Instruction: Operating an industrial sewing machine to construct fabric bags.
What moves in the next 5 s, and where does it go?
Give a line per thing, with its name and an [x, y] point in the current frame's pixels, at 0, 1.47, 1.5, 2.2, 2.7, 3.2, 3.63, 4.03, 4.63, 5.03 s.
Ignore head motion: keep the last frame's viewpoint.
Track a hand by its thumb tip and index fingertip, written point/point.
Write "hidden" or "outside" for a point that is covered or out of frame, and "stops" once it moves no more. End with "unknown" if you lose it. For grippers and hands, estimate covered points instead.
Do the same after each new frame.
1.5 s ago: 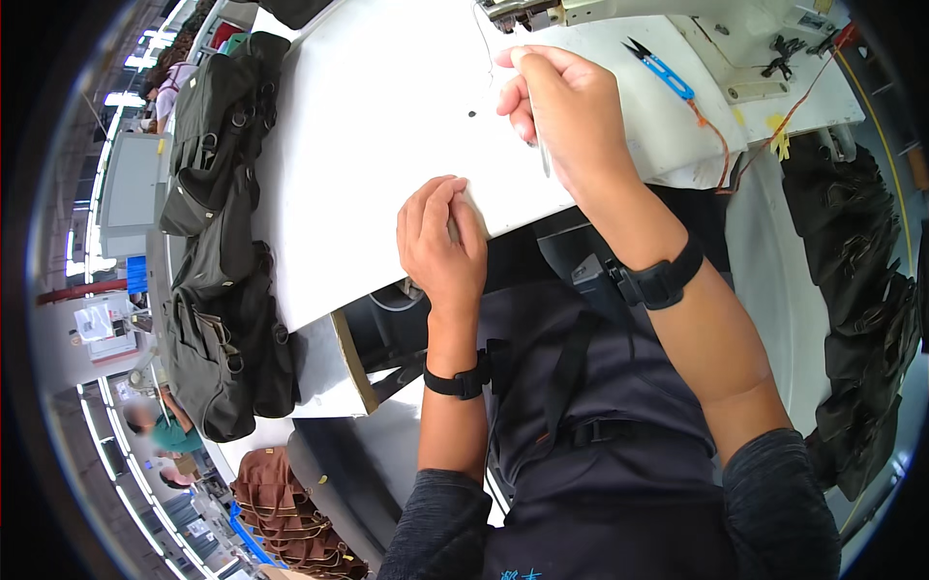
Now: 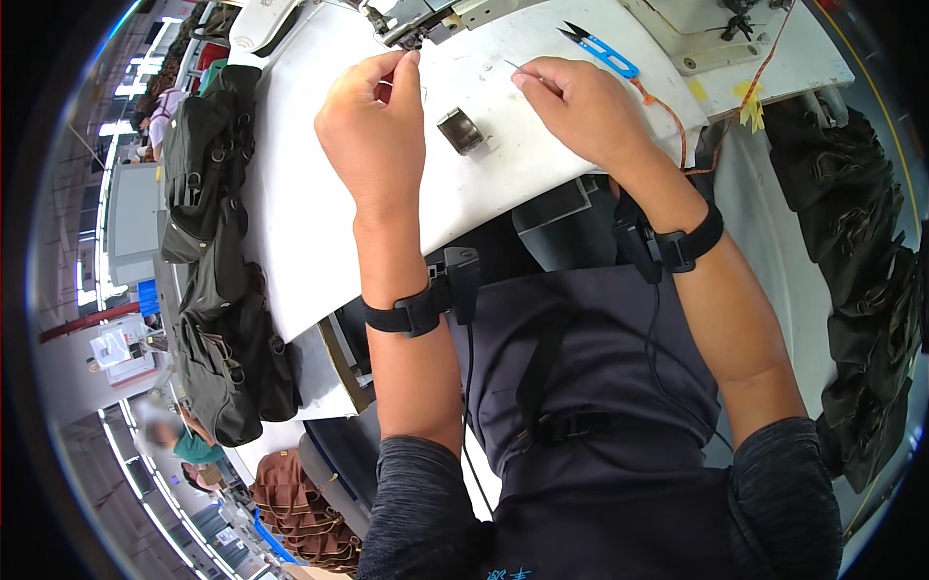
left hand: [411, 58]/[404, 60] [406, 138]/[405, 123] [409, 136]/[408, 121] [384, 166]/[384, 154] [338, 221]/[341, 211] [434, 307]/[439, 303] [413, 283]/[420, 278] [437, 269]/[447, 278] [269, 71]/[272, 48] [307, 67]/[311, 40]
right hand: [527, 85]/[530, 92] [529, 89]/[537, 82] [529, 89]/[537, 82] [530, 89]/[536, 82] [524, 74]/[523, 86] [528, 61]/[544, 71] [532, 59]/[526, 57] [558, 62]/[559, 59] [535, 95]/[539, 51] [537, 105]/[549, 64]

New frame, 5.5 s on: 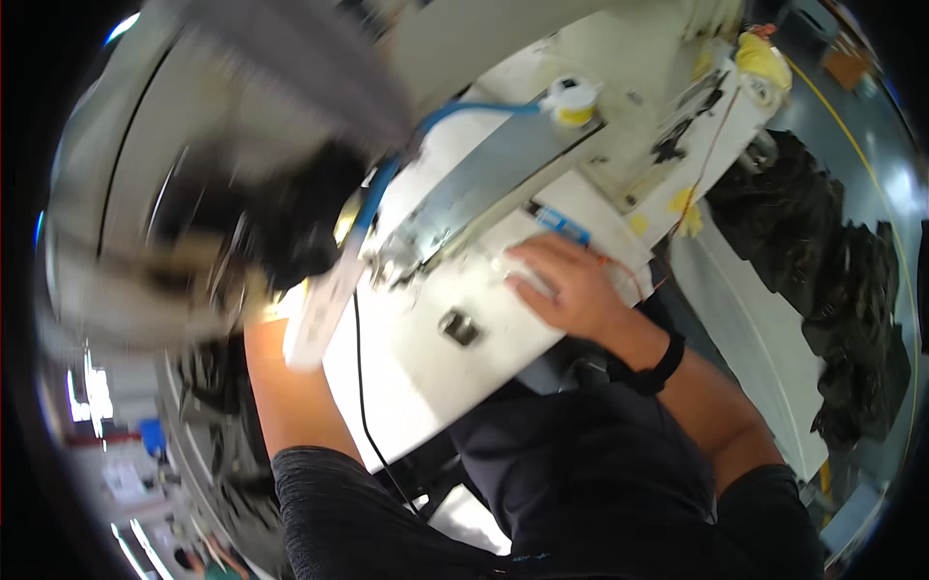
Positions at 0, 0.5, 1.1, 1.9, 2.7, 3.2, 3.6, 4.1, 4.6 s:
black and yellow spray can: hidden [323, 400] [343, 416] [428, 361] [430, 348] [435, 346] [464, 389] [535, 333] [485, 284]
translucent white spray can cap: hidden [263, 399] [184, 452] [291, 311] [294, 306] [294, 305] [296, 304] [301, 295] [297, 293]
left hand: [288, 241]/[281, 218] [306, 399]/[267, 379] [202, 440]/[177, 412] [296, 300]/[292, 291] [306, 302]/[301, 289] [306, 304]/[300, 289] [305, 301]/[304, 286] [313, 296]/[304, 282] [310, 293]/[305, 277]
right hand: [511, 284]/[510, 257] [463, 400]/[444, 381] [341, 436]/[308, 358] [408, 324]/[454, 253] [404, 310]/[449, 252] [406, 310]/[458, 247] [419, 352]/[427, 282] [468, 311]/[398, 283] [425, 287]/[357, 236]

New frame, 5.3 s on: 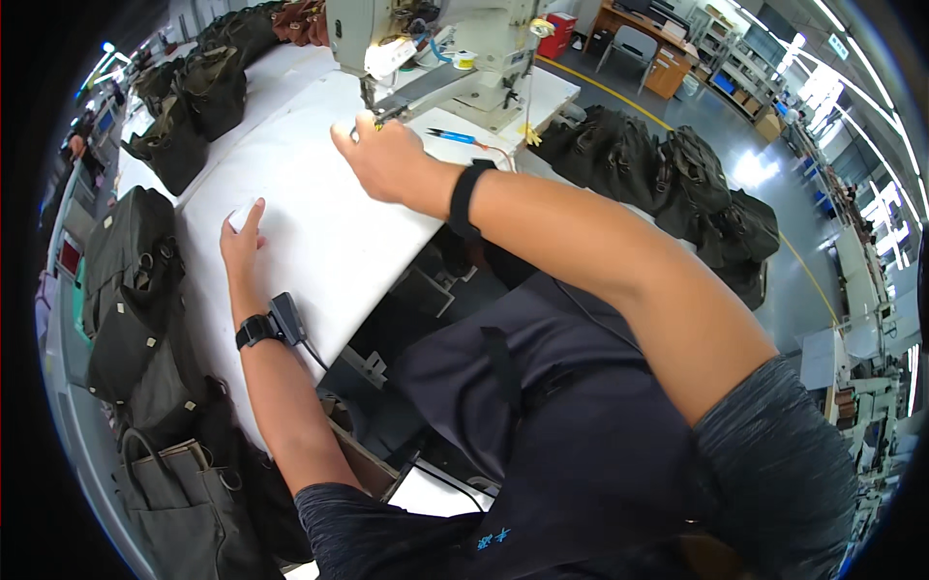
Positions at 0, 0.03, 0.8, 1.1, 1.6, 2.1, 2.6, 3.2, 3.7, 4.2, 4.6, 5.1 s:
curved metal bobbin cover: [401, 188] [401, 188] [401, 188] [401, 188] [401, 188] [401, 188] [401, 188] [401, 188] [365, 183] [361, 137] [368, 132] [373, 125]
black and yellow spray can: [380, 128] [377, 131] [305, 214] [281, 183] hidden hidden hidden hidden hidden hidden hidden hidden
translucent white spray can cap: [242, 216] [242, 213] [265, 185] [231, 156] hidden hidden hidden hidden hidden hidden hidden hidden
thin sewing thread: hidden hidden hidden hidden hidden hidden [362, 181] [405, 200] [416, 164] [423, 151] [424, 157] [398, 159]
left hand: [258, 201]/[248, 212] [256, 197]/[247, 211] [289, 188]/[253, 159] [267, 163]/[221, 136] [310, 76]/[308, 58] [349, 77]/[351, 68] [339, 182]/[325, 152] [414, 203]/[407, 208] [386, 194]/[356, 178] [379, 147]/[361, 129] [385, 147]/[361, 130] [389, 145]/[359, 131]
right hand: [366, 168]/[343, 127] [358, 174]/[332, 129] [308, 255]/[302, 172] [434, 201]/[417, 147] [536, 174]/[528, 140] [557, 195]/[546, 168] [471, 190]/[454, 169] [401, 139]/[377, 153] [411, 127]/[394, 135] [422, 118]/[406, 127] [425, 123]/[410, 133] [417, 152]/[405, 162]

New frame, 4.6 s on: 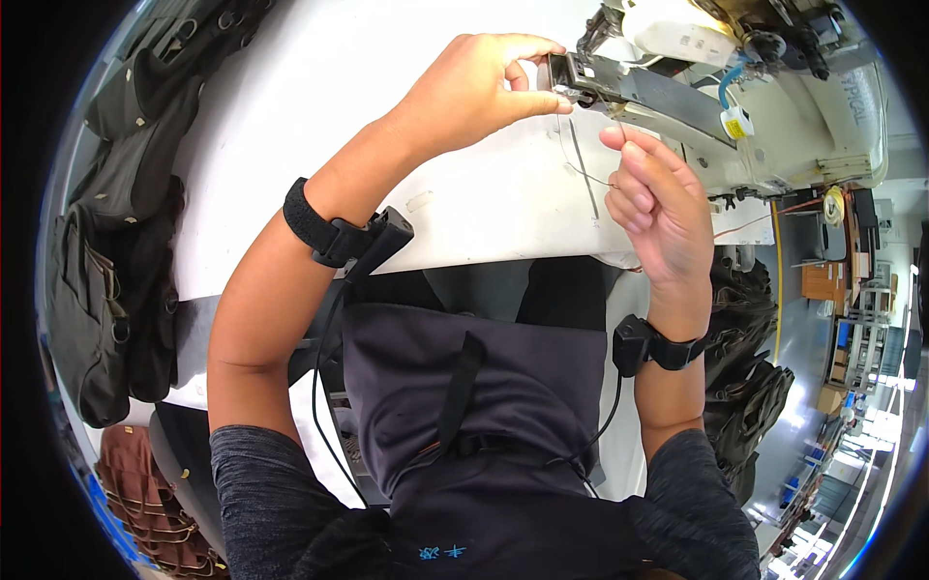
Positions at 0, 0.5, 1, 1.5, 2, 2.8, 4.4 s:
curved metal bobbin cover: [557, 75] [569, 76] [553, 72] [555, 72] [566, 75] [598, 95] [598, 95]
thin sewing thread: [588, 175] [558, 141] [553, 156] [570, 194] [561, 200] [560, 124] [541, 136]
left hand: [560, 112]/[555, 59] [567, 114]/[551, 58] [545, 106]/[541, 57] [534, 106]/[539, 54] [546, 108]/[533, 54] [473, 108]/[493, 103] [544, 67]/[512, 87]
right hand: [633, 149]/[602, 135] [584, 169]/[560, 160] [595, 168]/[567, 159] [598, 165]/[569, 155] [588, 164]/[560, 155] [595, 174]/[566, 167] [892, 128]/[885, 132]

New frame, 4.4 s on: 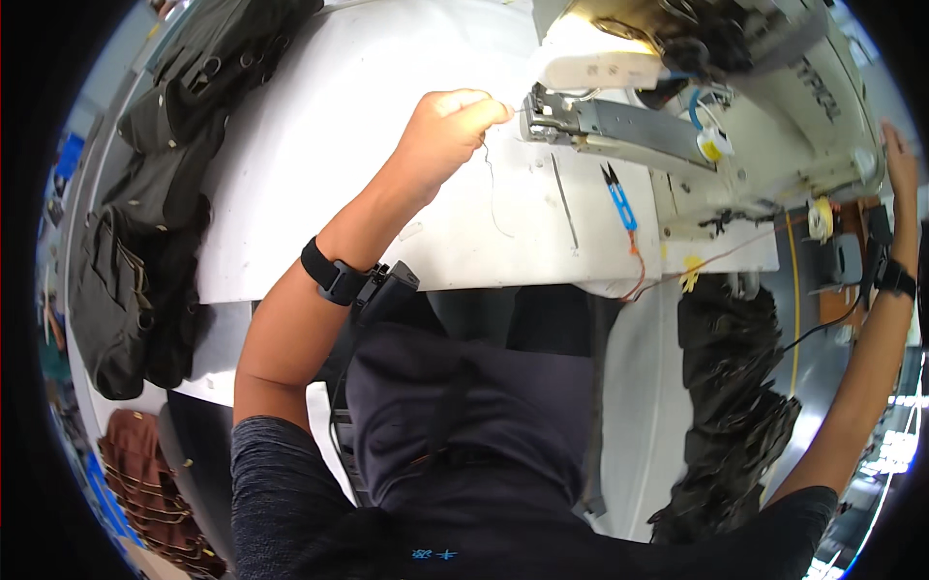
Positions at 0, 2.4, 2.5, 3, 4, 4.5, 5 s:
thin sewing thread: [491, 174] [391, 144] [391, 144] [391, 144] [391, 144] hidden hidden
left hand: [483, 110]/[454, 133] [301, 208]/[297, 170] [298, 237]/[291, 199] [277, 280]/[266, 242] [334, 404]/[333, 392] [325, 393]/[335, 381] [345, 423]/[345, 404]
right hand: [856, 104]/[850, 111] [712, 252]/[702, 248] [691, 244]/[679, 240] [675, 235]/[656, 232] [676, 242]/[664, 238] [678, 240]/[681, 240] [729, 226]/[720, 229]

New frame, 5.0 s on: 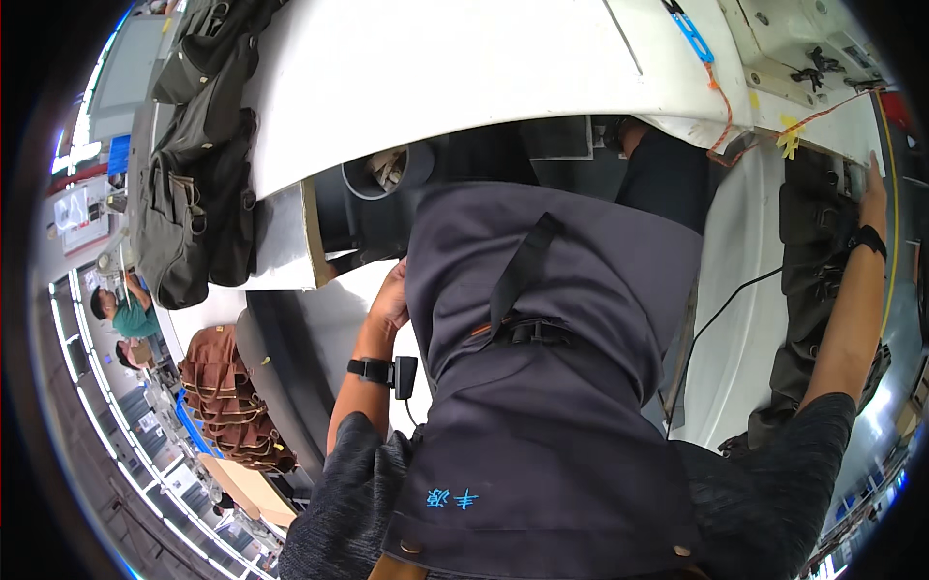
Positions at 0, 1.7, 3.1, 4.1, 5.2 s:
olive canvas bag: [211, 36] [211, 36] [211, 36] outside [338, 12]
left hand: [432, 268]/[437, 250] [496, 237]/[461, 181] [488, 158]/[477, 158] outside [257, 101]/[242, 91]
right hand: [875, 158]/[866, 160] [893, 169]/[887, 162] [805, 160]/[806, 148] [814, 242]/[806, 220] [473, 468]/[463, 384]

